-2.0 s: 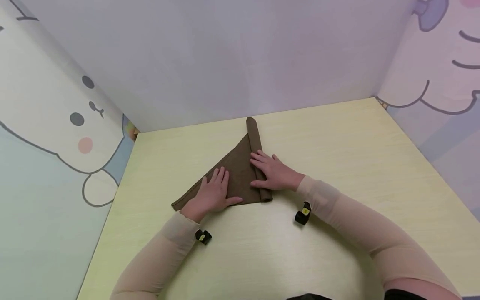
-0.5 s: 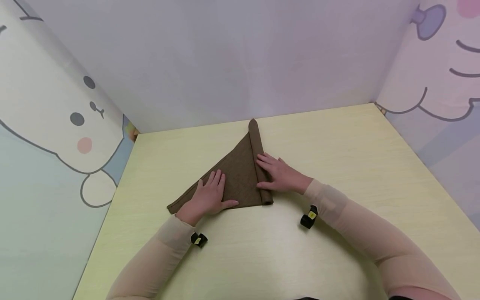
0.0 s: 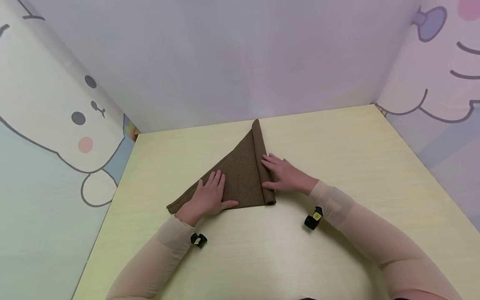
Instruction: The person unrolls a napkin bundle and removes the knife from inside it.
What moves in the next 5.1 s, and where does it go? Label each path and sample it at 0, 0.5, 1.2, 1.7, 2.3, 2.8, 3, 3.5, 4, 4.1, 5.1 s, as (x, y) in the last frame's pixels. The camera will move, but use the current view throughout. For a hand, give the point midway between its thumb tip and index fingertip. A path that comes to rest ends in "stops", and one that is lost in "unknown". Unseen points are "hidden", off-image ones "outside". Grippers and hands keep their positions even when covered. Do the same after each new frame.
right hand: (263, 173) (267, 173) (252, 177) unknown

